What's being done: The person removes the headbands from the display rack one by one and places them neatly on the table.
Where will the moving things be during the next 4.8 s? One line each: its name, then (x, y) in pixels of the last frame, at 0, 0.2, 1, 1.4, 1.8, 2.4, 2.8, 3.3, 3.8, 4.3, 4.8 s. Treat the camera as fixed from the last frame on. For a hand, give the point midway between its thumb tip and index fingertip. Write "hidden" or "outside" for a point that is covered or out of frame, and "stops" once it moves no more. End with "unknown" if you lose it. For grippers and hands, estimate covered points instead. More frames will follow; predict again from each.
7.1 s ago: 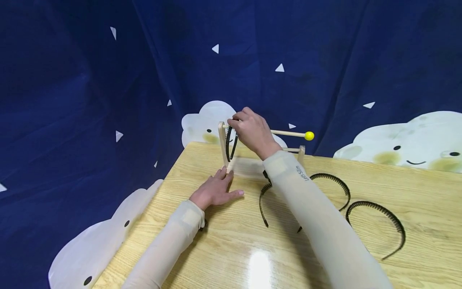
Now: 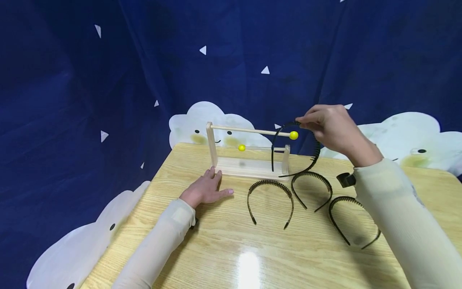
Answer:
black toothed headband: hidden (299, 148) (306, 169) (308, 179) (310, 189) (313, 202) (313, 211) (314, 222) (315, 229) stops

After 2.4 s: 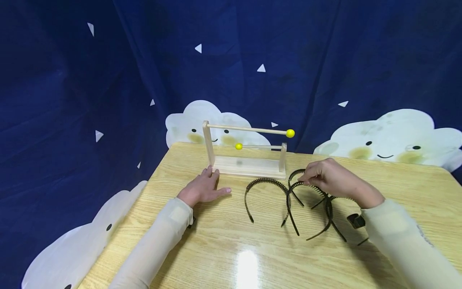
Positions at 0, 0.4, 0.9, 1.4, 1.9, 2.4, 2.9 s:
black toothed headband: (310, 199) (310, 208) (311, 219) (312, 226) stops
right hand: (305, 183) (302, 191) (301, 201) (302, 207) (303, 211) stops

